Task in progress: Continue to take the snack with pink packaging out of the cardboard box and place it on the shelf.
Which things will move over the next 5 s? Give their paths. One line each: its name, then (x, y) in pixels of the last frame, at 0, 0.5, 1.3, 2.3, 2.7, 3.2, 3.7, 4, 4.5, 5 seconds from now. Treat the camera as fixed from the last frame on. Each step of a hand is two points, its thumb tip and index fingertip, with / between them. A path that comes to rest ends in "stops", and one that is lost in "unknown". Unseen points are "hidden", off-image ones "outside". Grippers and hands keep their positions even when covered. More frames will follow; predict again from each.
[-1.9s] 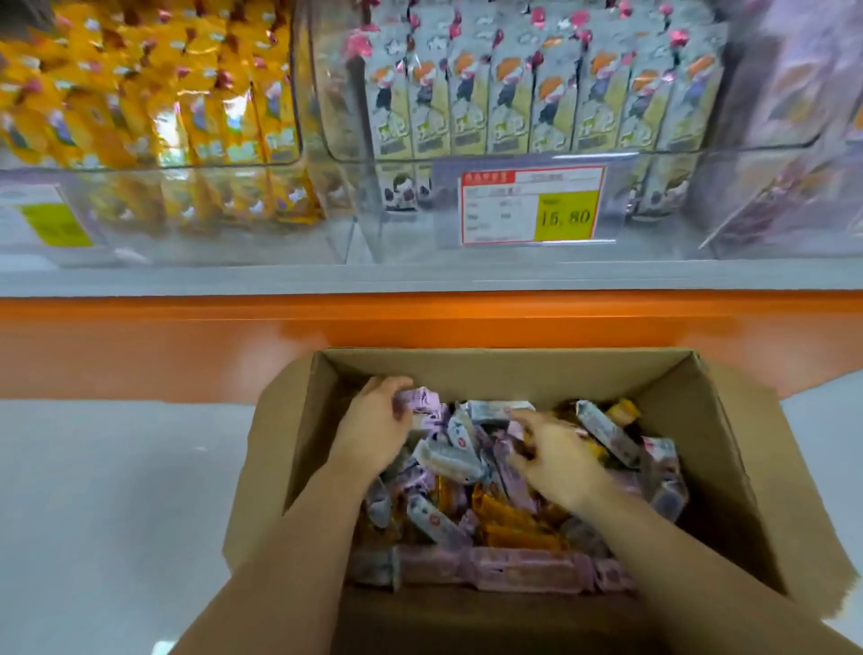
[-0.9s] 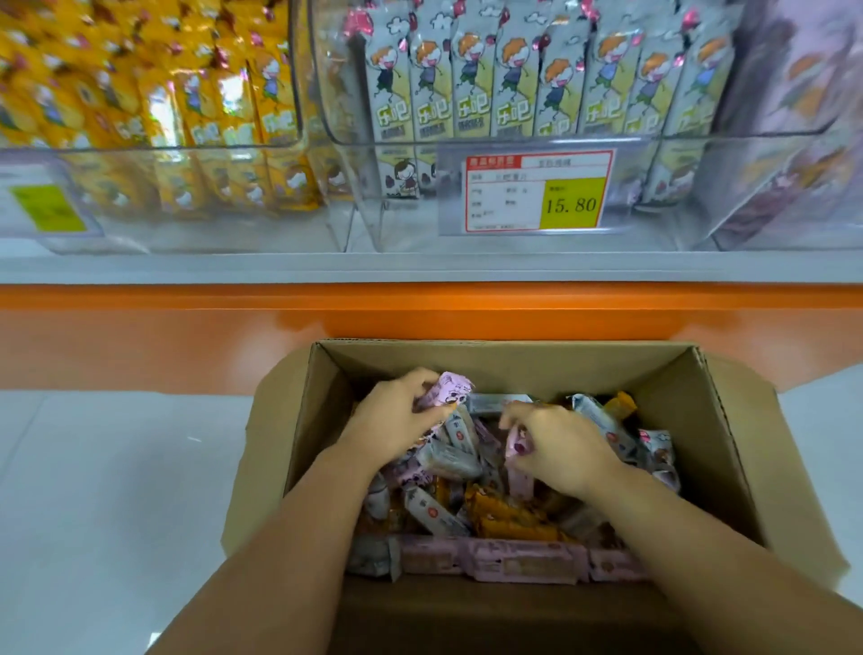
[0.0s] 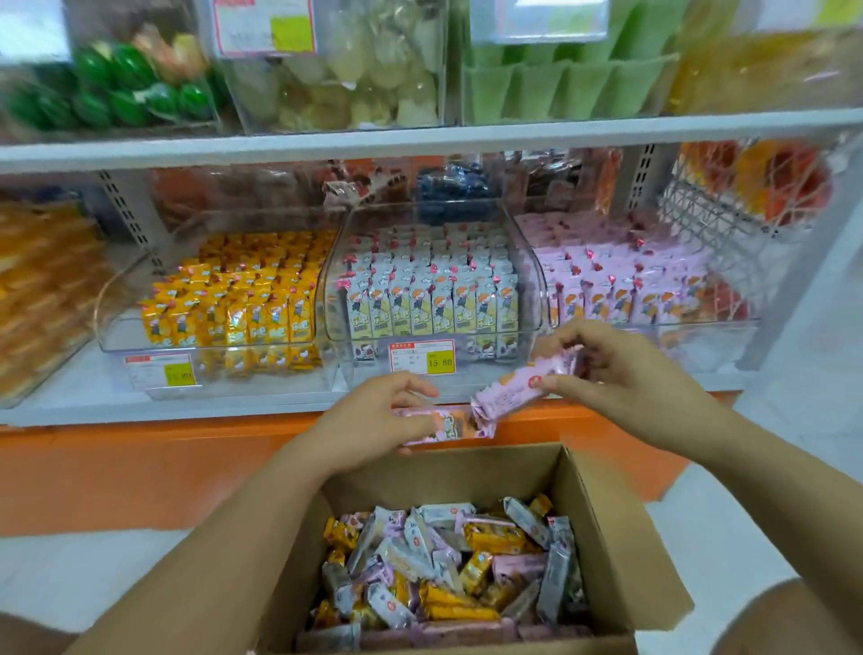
pink snack packet: (445, 425) (449, 384) (713, 263) (760, 267) (740, 269) (695, 288) (691, 302) (691, 302) hidden hidden
pink snack packet: (526, 385) (541, 329) (748, 279) (791, 276) (770, 278) (719, 289) (722, 299) (722, 299) hidden hidden
left hand: (444, 416)/(443, 393) (443, 356)/(428, 332) (748, 262)/(740, 228) (678, 318)/(663, 277) (671, 296)/(673, 268) (671, 300)/(707, 240) (673, 303)/(691, 272) (680, 289)/(699, 262) (477, 396)/(491, 392) (388, 511)/(391, 498)
right hand: (538, 378)/(539, 366) (550, 342)/(544, 305) (715, 281)/(722, 234) (748, 272)/(772, 244) (730, 274)/(745, 235) (695, 280)/(703, 226) (728, 304)/(735, 262) (733, 298)/(738, 258) (541, 406)/(532, 373) (510, 540)/(502, 507)

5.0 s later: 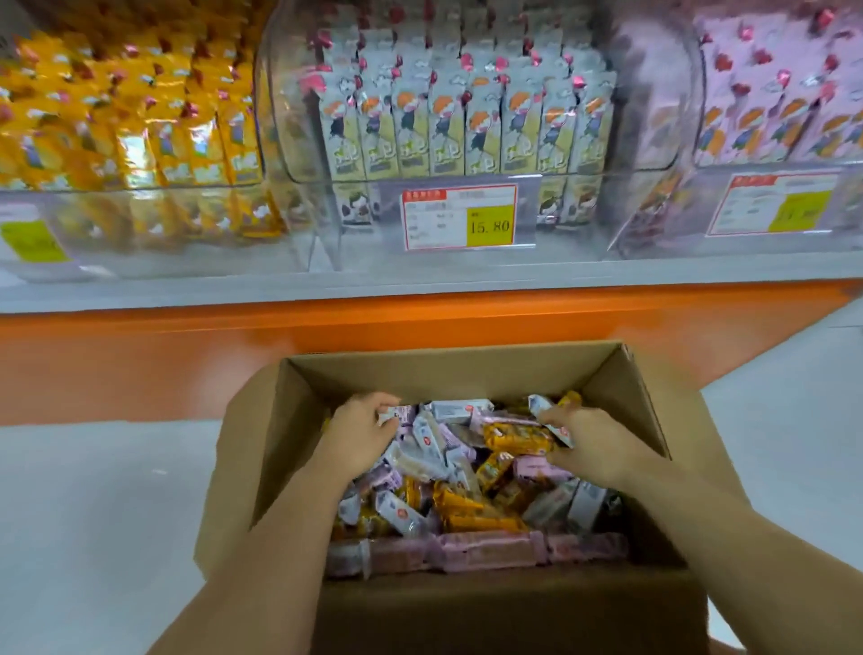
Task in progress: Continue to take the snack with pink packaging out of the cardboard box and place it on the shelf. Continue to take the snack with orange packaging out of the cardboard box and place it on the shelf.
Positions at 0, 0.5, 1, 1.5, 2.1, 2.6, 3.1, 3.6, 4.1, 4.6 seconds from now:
orange snack packet: (519, 438) (508, 444) (500, 438) (513, 464) (538, 430) (568, 461) (543, 459) (538, 443) (460, 361) outside
orange snack packet: (494, 470) (494, 470) (494, 470) (494, 470) (494, 470) (494, 470) (471, 457) (480, 406) (395, 317) outside
left hand: (395, 416)/(398, 399) (418, 437)/(425, 414) (447, 488)/(442, 466) (476, 524)/(472, 483) (447, 491)/(466, 460) (428, 478)/(444, 452) (462, 474)/(454, 438) (462, 436)/(467, 405) (371, 364)/(368, 296) (20, 180)/outside
right hand: (545, 451)/(534, 411) (525, 443)/(504, 408) (501, 450)/(496, 423) (501, 455)/(502, 433) (526, 439)/(547, 404) (556, 468)/(570, 427) (539, 465)/(547, 437) (542, 442)/(544, 380) (485, 328)/(477, 264) outside

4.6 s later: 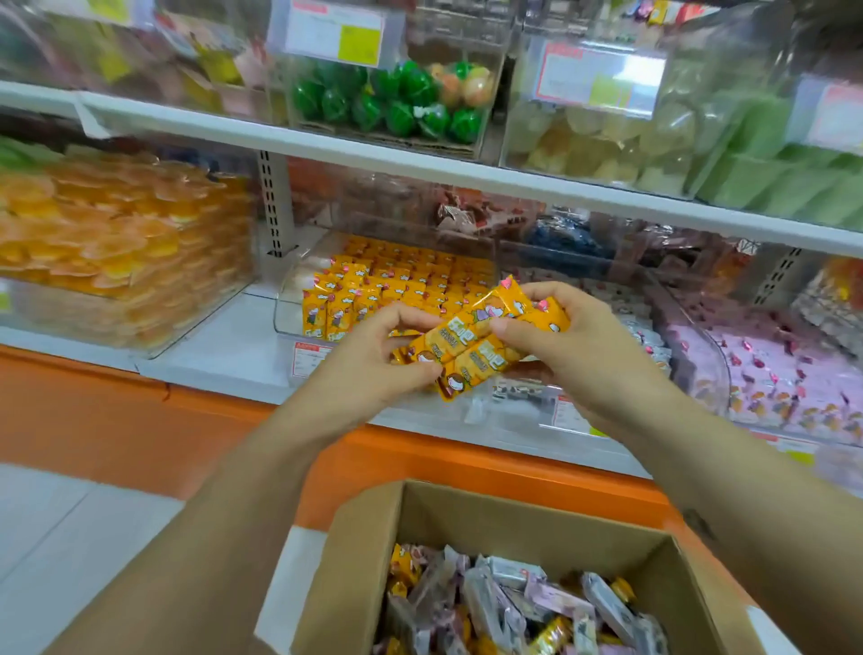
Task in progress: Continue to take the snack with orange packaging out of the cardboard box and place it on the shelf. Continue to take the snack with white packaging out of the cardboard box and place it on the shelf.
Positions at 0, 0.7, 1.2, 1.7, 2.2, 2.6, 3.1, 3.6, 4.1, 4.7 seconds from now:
orange snack packet: (496, 351) (394, 330) (387, 335) (382, 338) (405, 352) (405, 352) hidden hidden hidden hidden
orange snack packet: (461, 328) (375, 331) (366, 329) (360, 329) (377, 347) (377, 347) hidden hidden hidden hidden
white snack packet: hidden hidden hidden hidden hidden (484, 602) (484, 602) (486, 602) (490, 597) (556, 553)
white snack packet: (584, 629) (584, 629) (584, 629) (584, 629) (584, 629) (584, 629) (584, 629) (557, 641) (543, 606) (598, 568)
left hand: (449, 370)/(446, 328) (304, 311)/(314, 294) (307, 310)/(317, 293) (311, 319)/(321, 300) (342, 330)/(358, 317) (447, 467)/(465, 454) (448, 573)/(454, 558) (472, 583)/(466, 558) (489, 574)/(490, 556) (563, 546)/(578, 517)
right hand: (488, 323)/(497, 297) (377, 331)/(381, 302) (364, 327)/(368, 300) (361, 335)/(370, 300) (384, 350)/(384, 319) (518, 504)/(512, 487) (581, 624)/(580, 587) (549, 627)/(548, 580) (543, 593)/(544, 558) (596, 560)/(587, 522)

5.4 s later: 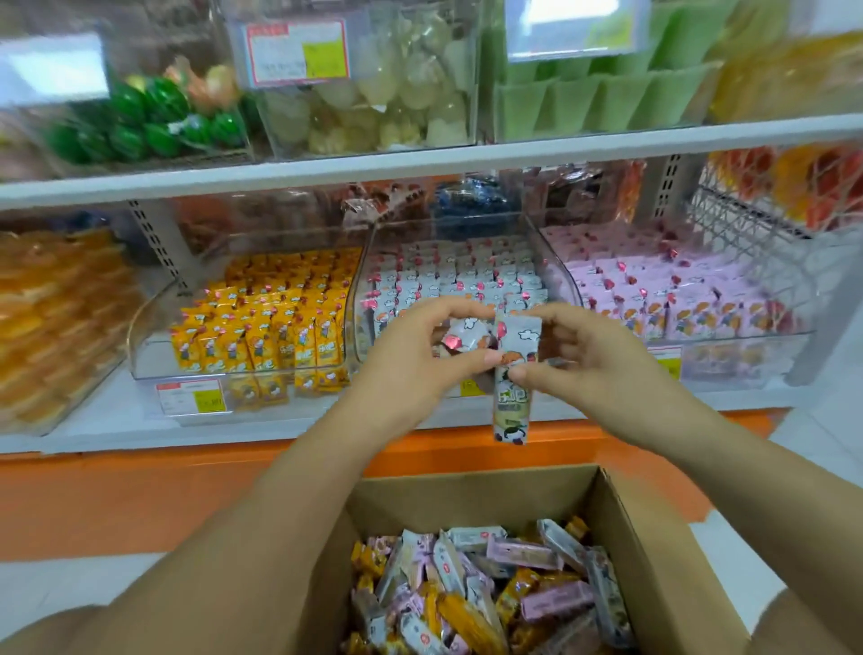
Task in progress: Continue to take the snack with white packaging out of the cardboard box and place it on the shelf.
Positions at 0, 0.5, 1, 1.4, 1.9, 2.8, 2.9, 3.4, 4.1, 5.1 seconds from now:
white snack packet: (465, 340) (401, 335) (392, 353) stops
white snack packet: (514, 378) (438, 328) (414, 351) stops
white snack packet: hidden hidden hidden hidden hidden (412, 551) (416, 547) (436, 539) (442, 571) (437, 495)
white snack packet: hidden hidden hidden hidden hidden (488, 558) (488, 556) (485, 557) (464, 557) (479, 475)
left hand: (503, 349)/(503, 311) (407, 322)/(419, 283) (391, 325)/(406, 288) (382, 340)/(393, 317) (399, 501)/(406, 485) (415, 549)/(410, 527) (417, 548)/(414, 525) (446, 539)/(433, 517) (459, 554)/(440, 551) (455, 502)/(449, 484)
right hand: (502, 370)/(498, 324) (424, 313)/(429, 277) (416, 335)/(410, 305) (429, 337)/(419, 301) (529, 510)/(511, 491) (476, 555)/(493, 516) (475, 556)/(492, 522) (473, 557)/(482, 536) (452, 563)/(457, 539) (460, 490)/(465, 443)

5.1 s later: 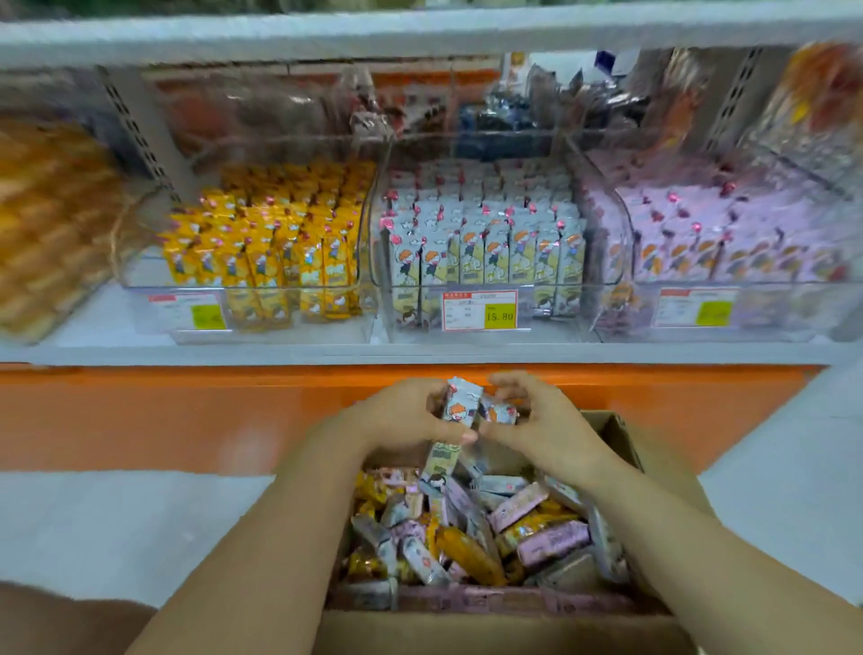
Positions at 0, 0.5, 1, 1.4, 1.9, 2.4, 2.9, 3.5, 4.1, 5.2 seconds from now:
white snack packet: (452, 429) (380, 329) (366, 310) (387, 272) (442, 248) (469, 245) (501, 237) (479, 264) (478, 273) (478, 273)
white snack packet: (472, 456) (422, 347) (407, 319) (440, 275) (507, 293) (522, 223) (537, 227) (507, 266) stops
white snack packet: (498, 412) (497, 230) (456, 261) stops
white snack packet: (423, 562) (423, 562) (423, 562) (423, 562) (423, 562) (423, 562) (423, 562) (423, 562) (423, 562) (430, 542)
left hand: (471, 437)/(465, 419) (427, 311)/(383, 292) (395, 287)/(379, 225) (422, 252)/(417, 221) (479, 248)/(475, 202) (518, 222)/(482, 157) (520, 220)/(512, 191) (483, 249)/(489, 217) (429, 392)/(443, 384) (397, 492)/(417, 492)
right hand: (476, 426)/(483, 379) (508, 216)/(505, 170) (464, 256)/(455, 227) (444, 227)/(434, 202) (482, 263)/(455, 268) (486, 198)/(504, 165) (525, 212)/(536, 182) (509, 253)/(502, 233) (539, 421)/(531, 410) (521, 522)/(533, 491)

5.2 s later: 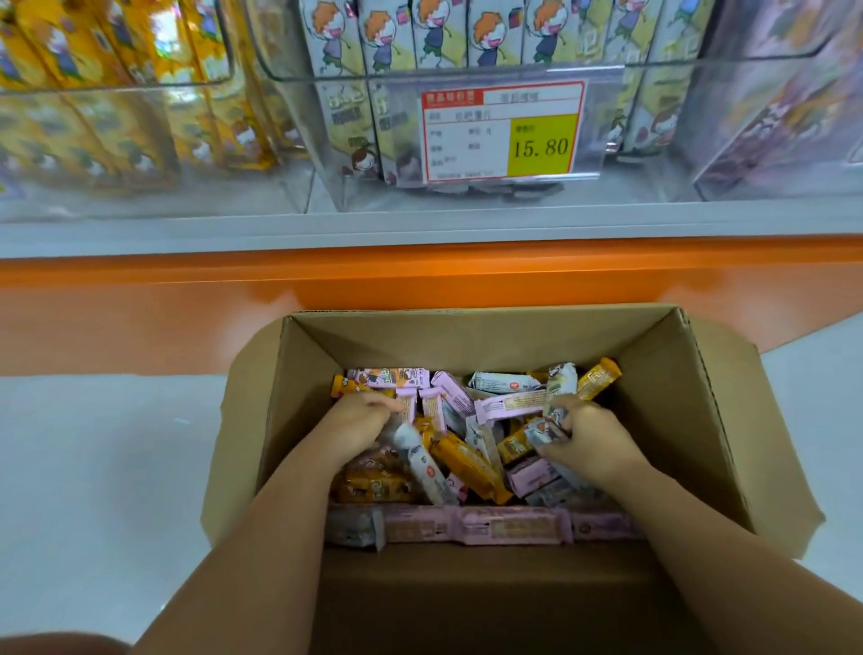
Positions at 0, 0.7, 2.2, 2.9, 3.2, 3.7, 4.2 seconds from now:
white snack packet: (422, 463) (457, 391) (456, 406) (557, 376) hidden outside outside
white snack packet: (553, 443) (505, 400) (479, 394) (585, 334) outside outside (641, 76)
white snack packet: (560, 389) hidden (558, 385) (657, 305) outside outside (701, 70)
left hand: (381, 405)/(406, 403) (468, 382)/(456, 363) (469, 379)/(454, 354) (596, 306)/(578, 208) unknown
right hand: (532, 436)/(548, 398) (480, 381)/(511, 367) (550, 391)/(546, 391) (680, 295)/(633, 214) unknown

